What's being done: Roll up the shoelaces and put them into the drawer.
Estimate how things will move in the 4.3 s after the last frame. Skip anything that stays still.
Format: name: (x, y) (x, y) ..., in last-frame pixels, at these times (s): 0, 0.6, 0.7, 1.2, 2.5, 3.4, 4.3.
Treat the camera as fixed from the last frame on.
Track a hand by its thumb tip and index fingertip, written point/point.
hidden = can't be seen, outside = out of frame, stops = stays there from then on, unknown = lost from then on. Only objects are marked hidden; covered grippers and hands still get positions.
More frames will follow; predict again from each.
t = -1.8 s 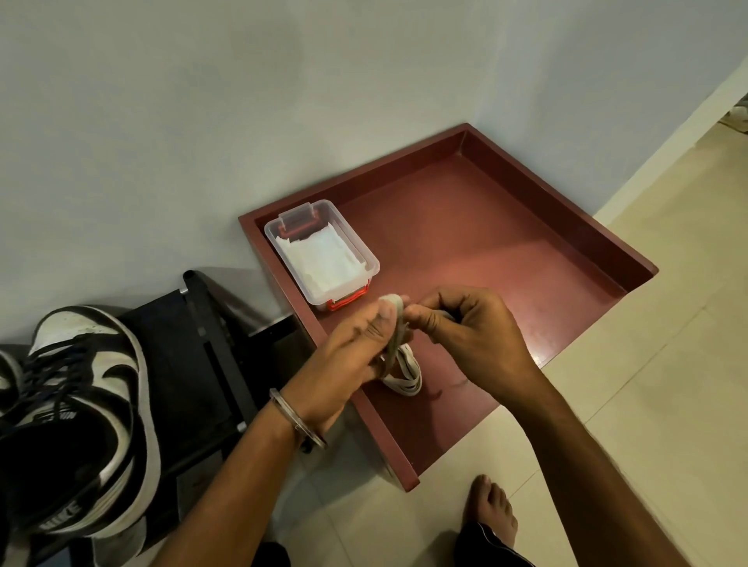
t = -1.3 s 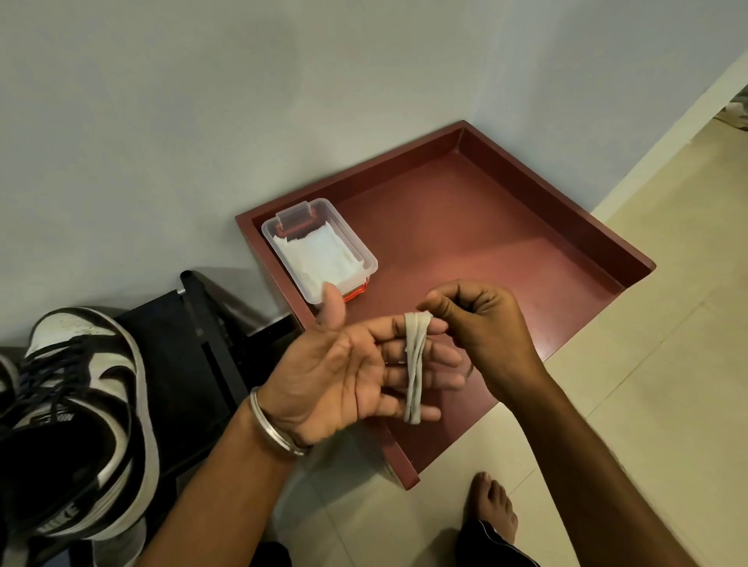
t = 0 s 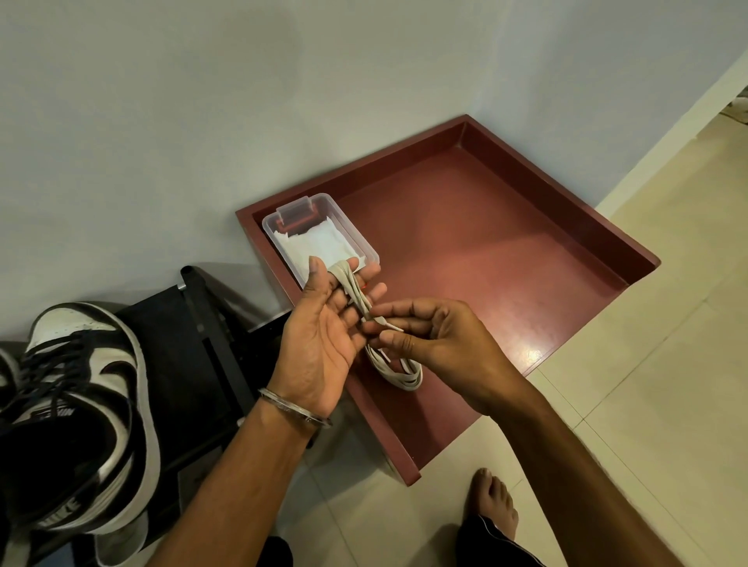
off-white shoelace: (355, 292) (380, 303) (386, 304) (388, 295) (393, 302) (427, 311) (434, 320)
left hand: (318, 265)/(362, 258) (372, 292)/(390, 271) (379, 295)/(394, 272) (385, 299)/(397, 267) (380, 287)/(405, 277) (367, 285)/(392, 286) (366, 291)/(388, 295)
right hand: (386, 340)/(372, 310) (383, 313)/(383, 313) (384, 313)/(386, 312) (395, 305)/(389, 303) (394, 307)/(392, 292) (441, 298)/(435, 294) (444, 305)/(449, 290)

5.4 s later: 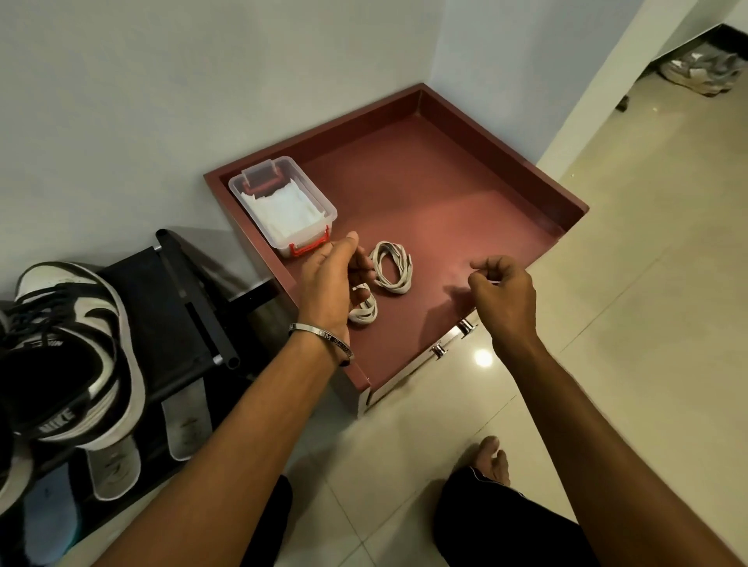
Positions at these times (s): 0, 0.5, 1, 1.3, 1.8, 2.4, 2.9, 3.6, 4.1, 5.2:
off-white shoelace: (392, 267) (392, 267) (392, 267) (392, 267) (392, 267) (392, 267) (392, 267) (392, 266) (398, 271) (475, 301)
reddish-brown drawer: (458, 324) (458, 324) (459, 321) (466, 324) (494, 359) (494, 366) (504, 370) stops
left hand: (358, 236)/(369, 257) (494, 353)/(500, 369) (464, 331)/(466, 338) (458, 334)/(460, 351) (508, 395)/(505, 422) (521, 425)/(542, 472) (470, 362)/(479, 380) (384, 268)/(392, 273) (385, 265)/(393, 271) (480, 305)/(470, 307)
right hand: (478, 278)/(474, 266) (488, 326)/(488, 322) (466, 321)/(470, 320) (475, 329)/(482, 330) (526, 402)/(533, 395) (552, 406)/(554, 395) (526, 331)/(535, 339) (414, 270)/(417, 269) (411, 265)/(421, 264) (500, 294)/(499, 299)

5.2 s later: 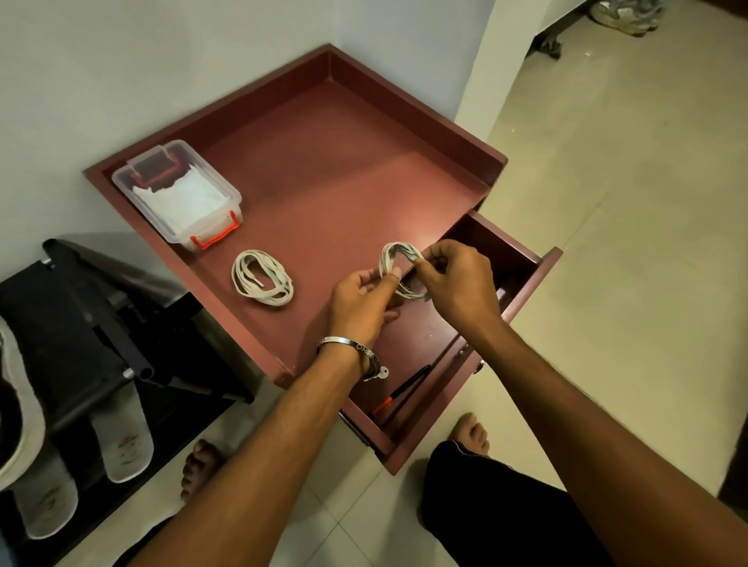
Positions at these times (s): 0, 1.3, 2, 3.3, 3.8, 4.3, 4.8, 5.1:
off-white shoelace: (403, 270) (398, 322) (405, 328) stops
off-white shoelace: (262, 277) (262, 277) (262, 277) (275, 282) (277, 284) (317, 275) (395, 282) (415, 297)
left hand: (401, 274)/(394, 278) (407, 334)/(403, 331) (391, 305)/(399, 306) (251, 270)/(239, 269) (253, 271)/(245, 278) (301, 251)/(292, 245) (407, 263)/(395, 252) (422, 271)/(416, 283)
right hand: (421, 260)/(421, 265) (420, 319)/(420, 310) (421, 296)/(425, 301) (260, 265)/(284, 262) (275, 267)/(283, 265) (318, 263)/(325, 265) (404, 276)/(404, 278) (422, 288)/(418, 289)

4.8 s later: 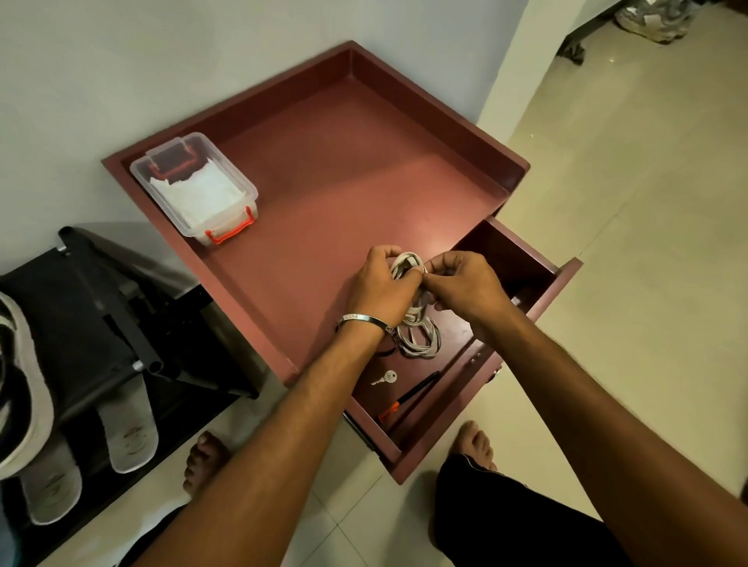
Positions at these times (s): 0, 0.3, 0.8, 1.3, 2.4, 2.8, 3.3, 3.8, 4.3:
off-white shoelace: (409, 286) (431, 303) (421, 333) (397, 364) (396, 373) (395, 377) (395, 377) (395, 377) hidden
reddish-brown drawer: (462, 345) (462, 345) (462, 345) (462, 345) (462, 345) (462, 345) (449, 338) (425, 312) (404, 304)
left hand: (423, 269)/(410, 256) (438, 277)/(430, 289) (417, 334)/(417, 333) (384, 364)/(381, 357) (440, 349)/(431, 345) (505, 435)/(513, 389) (506, 456)/(499, 395) (461, 420)/(443, 355) (422, 374)/(404, 315)
right hand: (419, 280)/(418, 283) (436, 294)/(432, 294) (421, 322)/(424, 323) (408, 352)/(410, 353) (433, 329)/(436, 330) (528, 327)/(535, 327) (504, 376)/(489, 383) (451, 339)/(438, 337) (413, 312)/(407, 308)

